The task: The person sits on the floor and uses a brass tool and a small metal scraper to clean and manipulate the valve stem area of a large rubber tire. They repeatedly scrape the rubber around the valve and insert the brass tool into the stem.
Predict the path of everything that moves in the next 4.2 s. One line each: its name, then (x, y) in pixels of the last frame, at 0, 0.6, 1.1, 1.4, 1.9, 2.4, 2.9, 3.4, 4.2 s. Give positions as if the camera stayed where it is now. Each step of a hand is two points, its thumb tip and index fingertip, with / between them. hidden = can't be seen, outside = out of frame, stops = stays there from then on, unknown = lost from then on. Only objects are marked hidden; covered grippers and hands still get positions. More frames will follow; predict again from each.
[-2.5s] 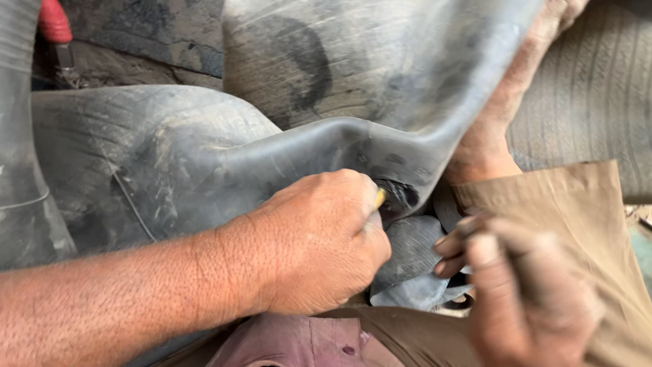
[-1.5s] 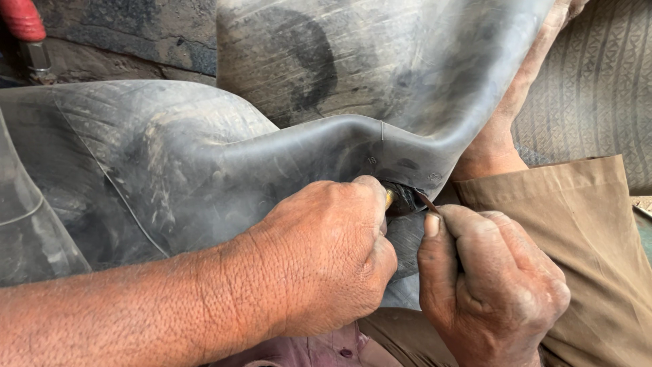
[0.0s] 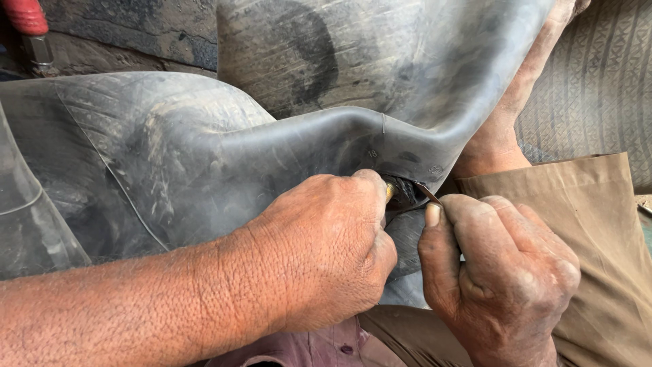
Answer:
small flat metal scraper: (427, 194) (424, 197) (418, 198) (428, 203) (415, 196) (422, 220) (413, 187) (415, 185) (412, 181)
brass valve tool: (389, 192) (384, 193) (381, 194) (382, 193) (379, 190) (381, 192) (379, 186) (380, 183) (374, 180)
large gray rubber inner tube: (275, 151) (271, 153) (270, 155) (273, 152) (271, 148) (273, 150) (272, 148) (273, 145) (264, 141)
left hand: (377, 238)/(360, 224) (378, 235)/(357, 231) (373, 237)/(356, 227) (375, 229)/(356, 227) (376, 226)/(356, 226) (375, 226)/(358, 217) (373, 230)/(354, 215) (370, 231)/(352, 219) (367, 224)/(348, 221)
right hand: (431, 210)/(444, 210) (433, 213)/(440, 212) (420, 218)/(431, 219) (431, 217)/(436, 220) (419, 213)/(427, 229) (435, 231)/(430, 232) (418, 197)/(432, 184) (423, 198)/(436, 188) (413, 186)/(424, 186)

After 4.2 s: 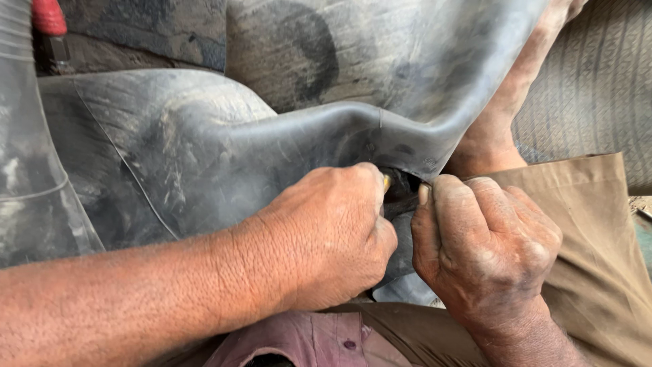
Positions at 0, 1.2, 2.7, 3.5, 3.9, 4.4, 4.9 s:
small flat metal scraper: (425, 185) (417, 183) (418, 176) (441, 218) (421, 203) (427, 217) (419, 202)
brass valve tool: (386, 182) (385, 180) (385, 179) (382, 197) (372, 199) (371, 196) (374, 191)
large gray rubber inner tube: (277, 146) (274, 140) (272, 130) (274, 138) (258, 137) stops
left hand: (380, 227)/(361, 223) (379, 220)/(359, 216) (374, 221)/(356, 204) (372, 226)/(347, 228) (359, 237)/(342, 225) (358, 234)/(351, 216) (360, 234)/(352, 210)
right hand: (425, 189)/(436, 189) (422, 199)/(430, 201) (423, 193)/(444, 195) (450, 232)/(459, 244) (429, 220)/(439, 225) (433, 234)/(438, 242) (426, 220)/(425, 225)

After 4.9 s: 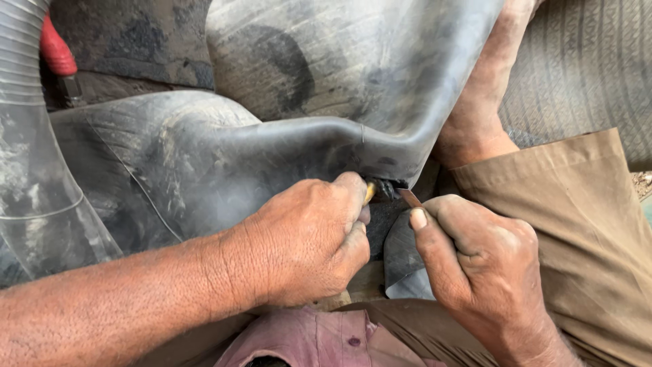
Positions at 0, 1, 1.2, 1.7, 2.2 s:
brass valve tool: (369, 193) (380, 194) (381, 197) (372, 190) (377, 192)
large gray rubber inner tube: (265, 153) (278, 159) (280, 163) (270, 158) (275, 162)
left hand: (359, 231)/(352, 212) (370, 245)/(357, 212) (370, 247)/(358, 216) (366, 235)/(352, 210) (367, 238)/(353, 212)
right hand: (418, 213)/(420, 220) (417, 202)/(427, 193) (417, 196)/(424, 186) (426, 213)/(423, 194) (414, 187)/(427, 187)

